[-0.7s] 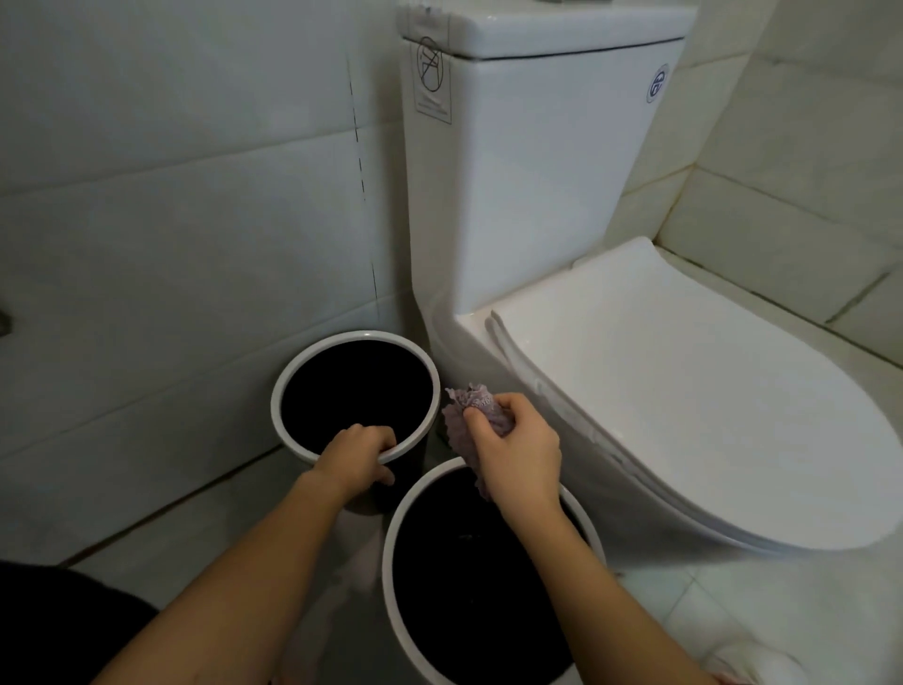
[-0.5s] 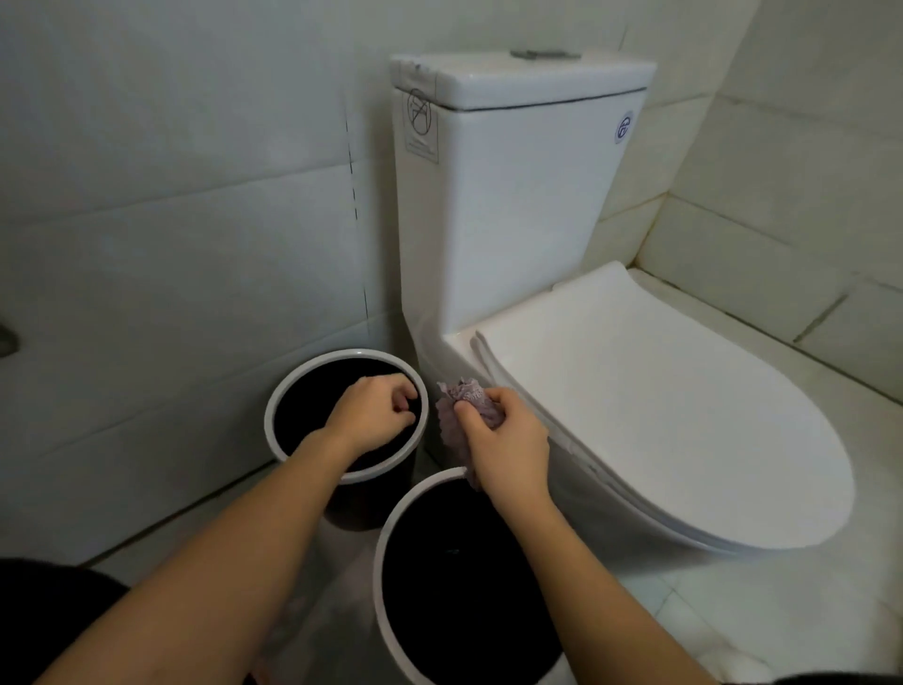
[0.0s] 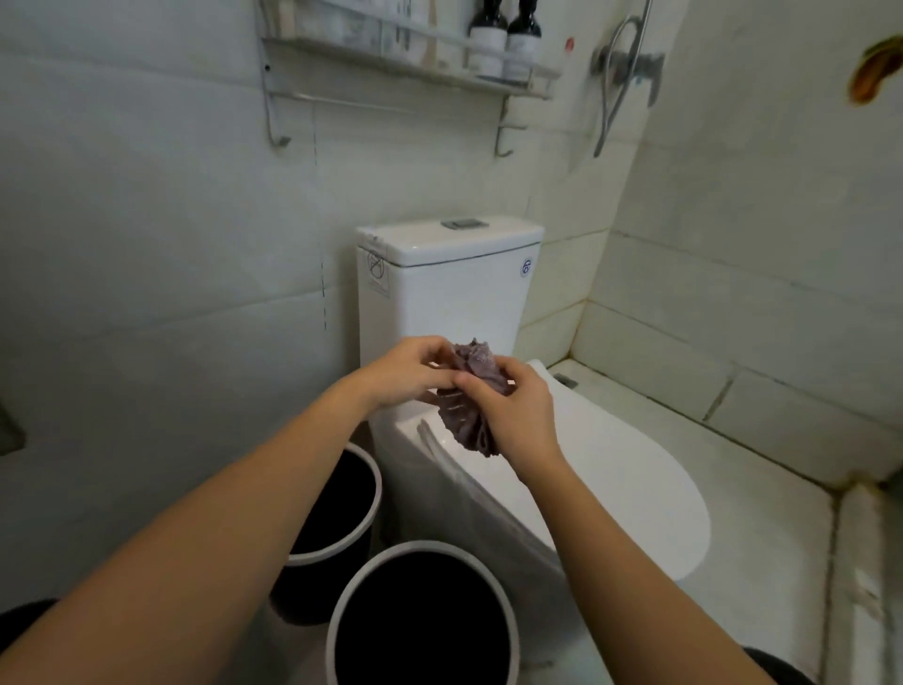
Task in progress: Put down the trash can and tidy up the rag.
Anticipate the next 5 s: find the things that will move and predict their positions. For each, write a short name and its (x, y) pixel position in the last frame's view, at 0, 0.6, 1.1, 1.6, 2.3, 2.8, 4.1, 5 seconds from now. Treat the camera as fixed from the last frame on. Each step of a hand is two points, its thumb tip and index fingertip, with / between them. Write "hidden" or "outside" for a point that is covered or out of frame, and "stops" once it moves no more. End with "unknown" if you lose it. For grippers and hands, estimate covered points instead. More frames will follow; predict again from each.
purple rag: (473, 397) (509, 287) (525, 222) (546, 132) outside outside outside outside
left hand: (461, 380)/(460, 371) (507, 249)/(500, 238) (510, 187)/(517, 155) (545, 89)/(540, 76) outside outside outside outside
right hand: (457, 374)/(468, 368) (536, 246)/(537, 271) (538, 180)/(555, 203) (554, 94)/(566, 117) outside outside outside outside

